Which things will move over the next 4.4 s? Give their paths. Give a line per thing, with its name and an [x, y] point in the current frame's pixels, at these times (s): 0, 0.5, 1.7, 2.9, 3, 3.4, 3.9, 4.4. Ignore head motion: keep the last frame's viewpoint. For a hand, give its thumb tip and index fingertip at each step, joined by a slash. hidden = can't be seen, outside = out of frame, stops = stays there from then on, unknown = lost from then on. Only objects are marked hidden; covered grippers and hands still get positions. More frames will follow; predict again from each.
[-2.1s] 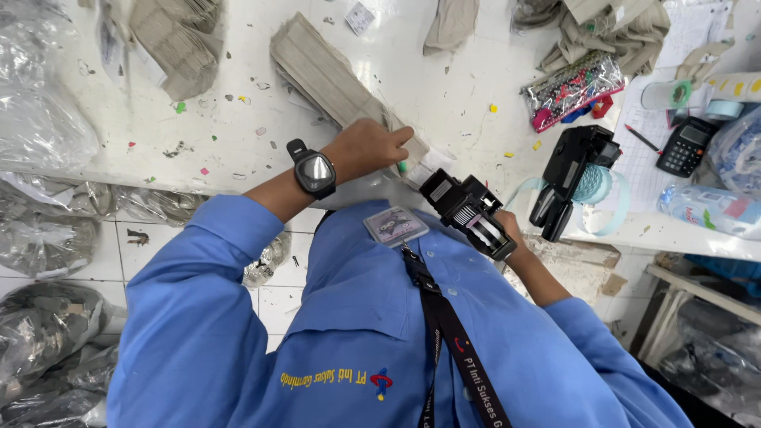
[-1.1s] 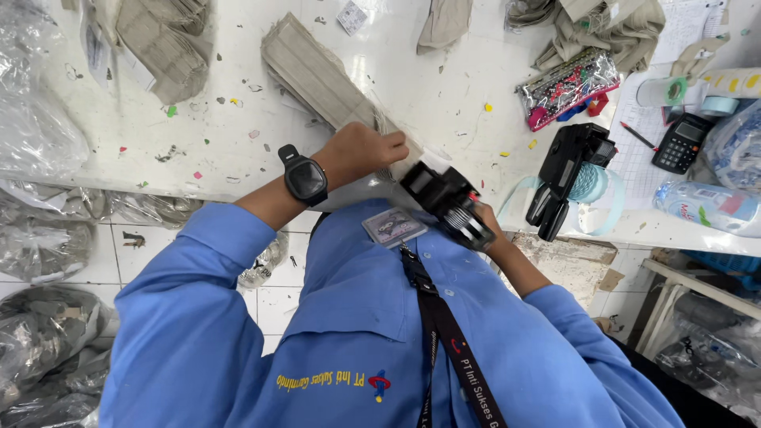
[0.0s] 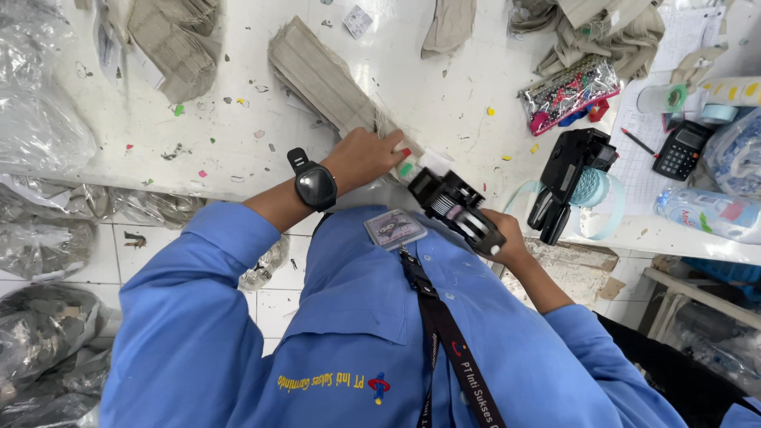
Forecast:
black label gun with red knob: [454, 207] [436, 197] [445, 208] [449, 204] [455, 205] [440, 195] [445, 203] [474, 204]
left hand: [382, 156]/[388, 160] [387, 155]/[400, 154] [406, 150]/[392, 155] stops
right hand: [463, 233]/[468, 223] [468, 231]/[471, 225] [461, 231]/[471, 233] [460, 244]/[470, 235] [449, 241]/[465, 239] [449, 234]/[457, 225] [448, 231]/[458, 228] [465, 238]/[476, 244]

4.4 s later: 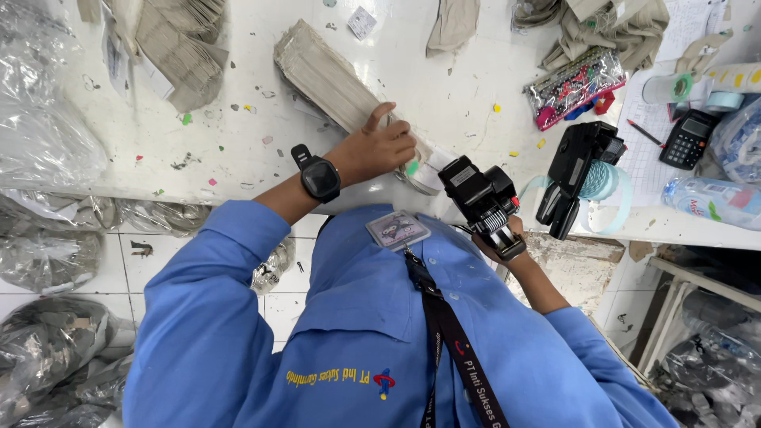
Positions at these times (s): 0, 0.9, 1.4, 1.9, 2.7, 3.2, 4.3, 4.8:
black label gun with red knob: [483, 202] [467, 208] [455, 204] [446, 198] [445, 200] [454, 209] [459, 213] [445, 195]
right hand: [474, 236]/[486, 242] [460, 243]/[464, 230] [467, 226]/[481, 234] [462, 227]/[469, 228] [450, 222]/[460, 230] [458, 218]/[460, 220] [463, 243]/[467, 223] [455, 234]/[464, 224]

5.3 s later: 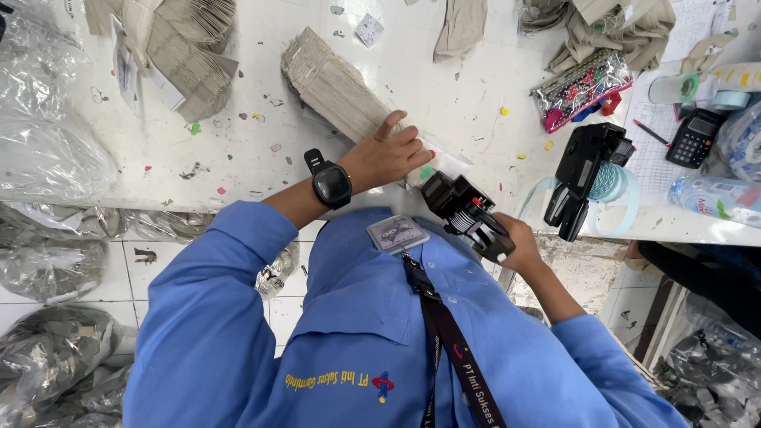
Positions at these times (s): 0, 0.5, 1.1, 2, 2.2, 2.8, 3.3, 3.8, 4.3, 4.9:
black label gun with red knob: [465, 210] [468, 217] [478, 221] [509, 141] [512, 147] stops
long beige fabric strip bundle: [358, 107] [356, 108] [358, 106] [367, 113] [365, 110] [367, 109] [368, 109] [367, 109] [376, 121] [381, 121]
left hand: [418, 153]/[409, 165] [426, 152]/[411, 165] [419, 151]/[409, 167] [422, 157]/[419, 162] [423, 158]/[420, 162] [424, 157]/[419, 161] [425, 162]/[420, 163] [425, 154]/[417, 164] [359, 112]/[372, 106] [360, 109]/[369, 97]
right hand: [478, 247]/[486, 239] [482, 242]/[483, 243] [476, 247]/[488, 246] [492, 178]/[529, 166] [438, 181]/[447, 176] [436, 178]/[441, 174] [439, 174]/[445, 172] [453, 179]/[457, 176] [429, 171]/[455, 158] [503, 180]/[508, 175]

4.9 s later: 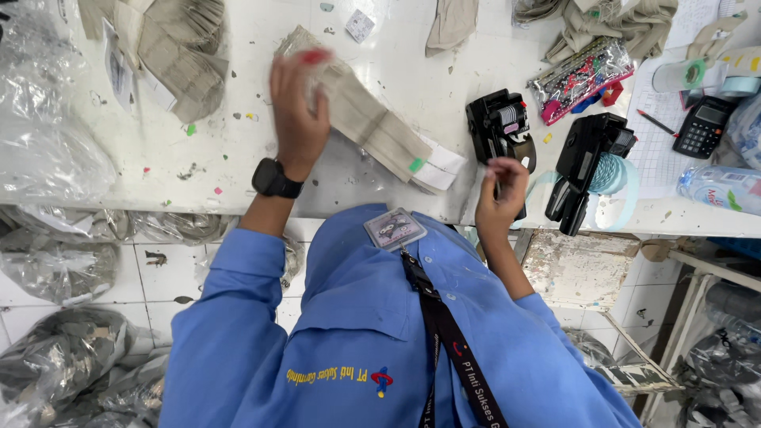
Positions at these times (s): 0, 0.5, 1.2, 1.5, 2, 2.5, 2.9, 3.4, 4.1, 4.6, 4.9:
black label gun with red knob: [501, 137] [501, 137] [504, 145] [502, 141] [499, 143] [493, 182] [467, 203] [468, 206] [448, 203] [463, 209] [458, 212]
long beige fabric strip bundle: [364, 115] [372, 120] [381, 137] [370, 123] [368, 125] [355, 112] [353, 107] stops
left hand: [343, 104]/[350, 92] [321, 103]/[296, 79] [373, 152]/[363, 146] [398, 156]/[395, 153] [344, 123]/[332, 109] [413, 162]/[413, 160] [411, 154]/[404, 158] [410, 153]/[402, 156] stops
right hand: [492, 173]/[497, 168] [532, 197]/[559, 189] [512, 191]/[524, 177] [490, 184]/[501, 185] [489, 182]/[500, 174] [483, 234]/[495, 221] [486, 247]/[489, 222] [471, 245]/[482, 239] [462, 243]/[471, 238] [476, 251]/[485, 241] [473, 256]/[480, 234]

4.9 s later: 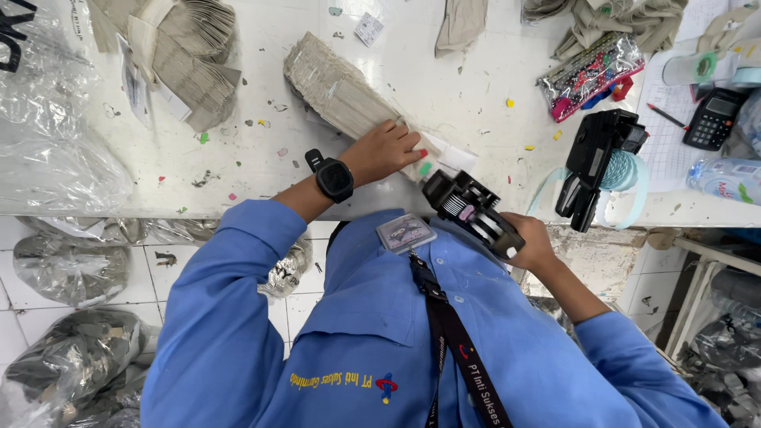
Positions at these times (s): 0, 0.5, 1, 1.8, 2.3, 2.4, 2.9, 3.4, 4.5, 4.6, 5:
black label gun with red knob: [471, 210] [460, 198] [480, 207] [489, 199] [492, 193] [490, 193] [528, 214] [565, 212] [609, 236] stops
left hand: [421, 152]/[410, 158] [414, 151]/[415, 159] [411, 149]/[408, 158] [421, 150]/[417, 157] [422, 150]/[417, 157] [421, 152]/[417, 159] [462, 211]/[487, 165] [552, 266]/[579, 193] [609, 287]/[652, 241] [612, 290]/[654, 242] [625, 287]/[655, 232]
right hand: [486, 252]/[492, 230] [476, 237]/[483, 226] [498, 247]/[506, 233] [489, 234]/[495, 224] [511, 239]/[515, 221] [508, 234]/[512, 221] [566, 274]/[549, 249] [642, 240]/[615, 246] [682, 292]/[635, 264] [678, 284]/[633, 265] [667, 276]/[636, 253]

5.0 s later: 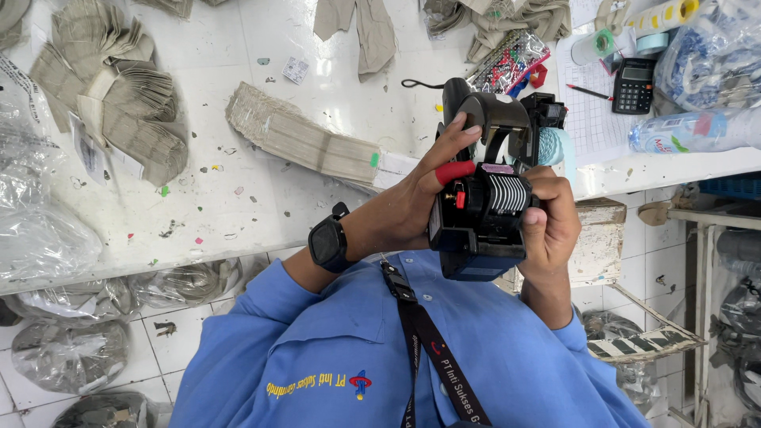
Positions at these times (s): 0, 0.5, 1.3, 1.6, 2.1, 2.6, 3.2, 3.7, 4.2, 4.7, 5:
black label gun with red knob: [483, 189] [478, 187] [483, 183] [482, 180] [479, 183] [464, 164] [453, 128] stops
long beige fabric strip bundle: [314, 146] [314, 146] [314, 146] [314, 146] [314, 146] [311, 153] [318, 154] [336, 54] outside stops
fanned beige fabric bundle: [109, 92] [109, 92] [109, 92] [109, 92] [109, 92] [109, 92] [109, 92] [47, 67] [130, 78] [280, 129] [282, 138]
left hand: [488, 227]/[478, 168] [475, 214]/[473, 162] [482, 220]/[475, 157] [483, 212]/[474, 157] [480, 227]/[473, 160] [395, 214]/[404, 151] [298, 145]/[266, 142] [149, 112]/[68, 129] [193, 114]/[123, 108] [266, 120]/[270, 136] [314, 150]/[254, 143]
right hand: [538, 214]/[518, 204] [528, 212]/[512, 203] [543, 200]/[510, 218] [540, 195]/[514, 223] [538, 206]/[513, 210] [473, 191]/[498, 170] [410, 168]/[442, 132] [350, 100]/[360, 57] [259, 81]/[254, 67] [312, 122]/[328, 89] [334, 160]/[332, 120]

